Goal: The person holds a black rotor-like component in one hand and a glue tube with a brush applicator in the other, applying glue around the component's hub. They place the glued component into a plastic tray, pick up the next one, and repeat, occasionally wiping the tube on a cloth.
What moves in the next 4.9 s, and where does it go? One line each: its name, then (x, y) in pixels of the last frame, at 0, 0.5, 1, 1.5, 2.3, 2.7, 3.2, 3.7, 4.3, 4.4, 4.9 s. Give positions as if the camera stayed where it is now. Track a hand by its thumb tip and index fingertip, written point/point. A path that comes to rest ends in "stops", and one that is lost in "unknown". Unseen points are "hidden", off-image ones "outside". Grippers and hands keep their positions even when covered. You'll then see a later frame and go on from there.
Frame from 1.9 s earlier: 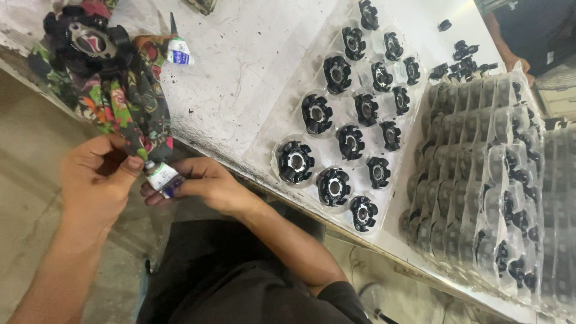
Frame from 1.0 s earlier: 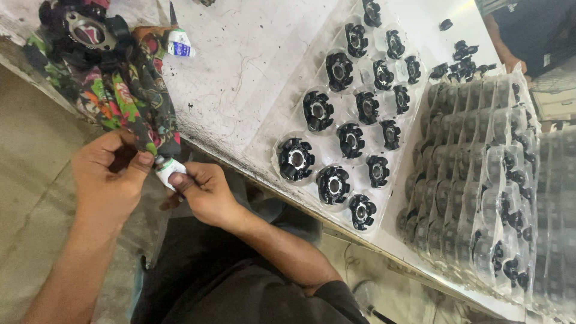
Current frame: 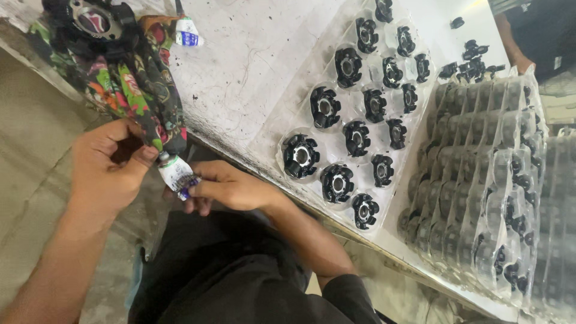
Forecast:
left hand: (156, 147)/(152, 145) (164, 133)/(160, 134) (186, 154)/(181, 154) (177, 157)/(173, 137) (180, 136)/(176, 134) (183, 138)/(177, 133) (178, 140)/(171, 142) (199, 141)/(199, 147) (406, 203)/(399, 184) (416, 213)/(408, 193) (452, 235)/(443, 200)
right hand: (190, 188)/(173, 192) (201, 186)/(184, 184) (208, 182)/(201, 194) (232, 176)/(231, 179) (228, 151)/(210, 153) (206, 151)/(205, 157) (220, 151)/(209, 143) (251, 153)/(251, 144) (459, 246)/(463, 239) (464, 249)/(465, 243) (465, 247)/(464, 240)

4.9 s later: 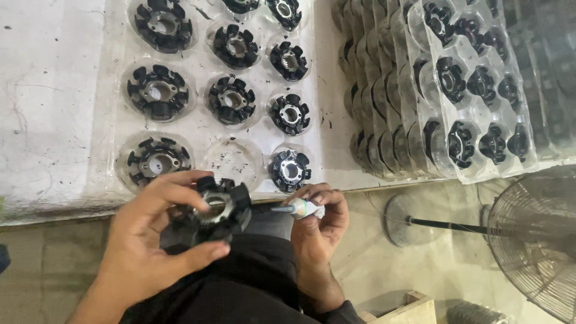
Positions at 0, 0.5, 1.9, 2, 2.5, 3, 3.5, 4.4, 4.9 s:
left hand: (225, 247)/(203, 193) (103, 242)/(159, 183) (114, 229)/(149, 196) (102, 222)/(137, 183) (128, 200)/(167, 171) (137, 190)/(177, 170) (236, 139)/(242, 135) (316, 206)/(303, 177) (200, 126)/(222, 96)
right hand: (309, 219)/(317, 203) (251, 237)/(264, 235) (236, 239)/(245, 249) (235, 238)/(245, 248) (235, 227)/(246, 232) (237, 222)/(248, 228) (324, 199)/(339, 196) (358, 165)/(367, 155) (275, 177)/(291, 176)

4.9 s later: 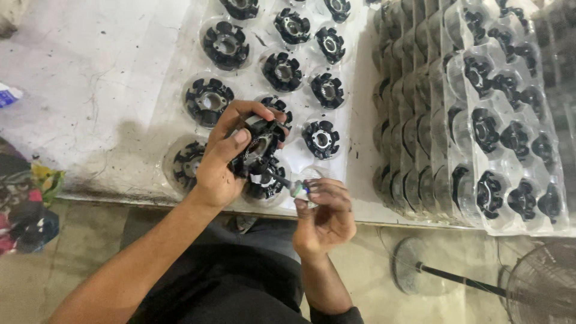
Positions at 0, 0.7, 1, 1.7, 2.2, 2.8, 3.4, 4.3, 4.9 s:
left hand: (242, 138)/(265, 114) (251, 155)/(271, 136) (246, 155)/(266, 137) (205, 147)/(236, 127) (205, 140)/(237, 132) (316, 140)/(326, 145) (351, 169)/(332, 140) (254, 157)/(285, 125) (263, 195)/(281, 166)
right hand: (297, 197)/(313, 198) (293, 193)/(298, 203) (294, 197)/(295, 205) (282, 200)/(299, 209) (281, 192)/(292, 202) (371, 221)/(389, 229) (409, 234)/(424, 232) (313, 203)/(330, 198) (303, 221)/(311, 226)

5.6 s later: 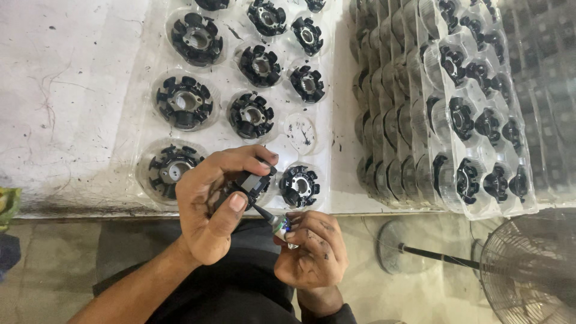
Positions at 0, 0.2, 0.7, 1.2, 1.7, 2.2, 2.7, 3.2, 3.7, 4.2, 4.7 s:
left hand: (237, 196)/(256, 166) (223, 188)/(241, 161) (206, 166)/(234, 152) (201, 161)/(234, 151) (241, 127)/(262, 123) (321, 128)/(323, 124) (242, 63)/(208, 43) (216, 132)/(223, 63) (246, 216)/(260, 166) (244, 222)/(262, 175) (237, 209)/(253, 164)
right hand: (287, 226)/(296, 233) (289, 227)/(295, 233) (284, 213)/(299, 220) (285, 214)/(299, 224) (338, 219)/(356, 221) (382, 216)/(397, 211) (357, 195)/(358, 179) (319, 183)/(330, 180) (291, 236)/(304, 241) (286, 235)/(294, 239) (282, 233)/(290, 240)

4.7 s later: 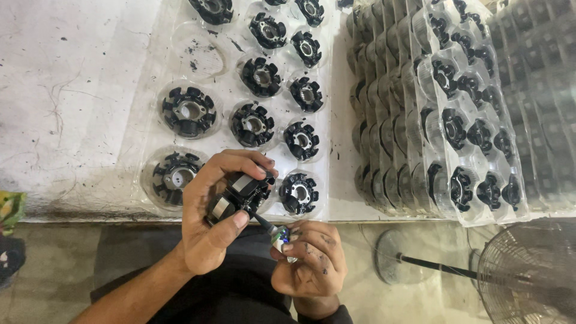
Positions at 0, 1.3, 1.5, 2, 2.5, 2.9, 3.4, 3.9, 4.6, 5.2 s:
left hand: (241, 214)/(256, 171) (210, 177)/(240, 165) (205, 161)/(236, 153) (205, 34)/(207, 29) (251, 9)/outside (250, 113)/(239, 69) (231, 207)/(244, 172) (240, 212)/(253, 180) (203, 187)/(227, 162) (196, 179)/(226, 163)
right hand: (282, 239)/(291, 246) (282, 229)/(296, 235) (292, 225)/(307, 233) (302, 212)/(316, 214) (312, 191)/(326, 189) (307, 186)/(320, 183) (279, 235)/(290, 238) (275, 240)/(283, 243) (268, 235)/(281, 240) (279, 226)/(295, 232)

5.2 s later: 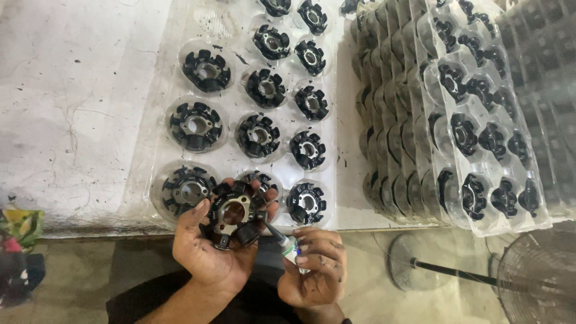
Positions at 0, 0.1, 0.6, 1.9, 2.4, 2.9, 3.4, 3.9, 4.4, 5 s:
right hand: (286, 249)/(302, 256) (276, 254)/(294, 260) (271, 243)/(287, 250) (317, 220)/(331, 221) (323, 202)/(336, 202) (324, 206)/(341, 208) (298, 231)/(308, 229) (297, 233)/(300, 230) (293, 222)/(305, 226) (291, 216)/(306, 220)

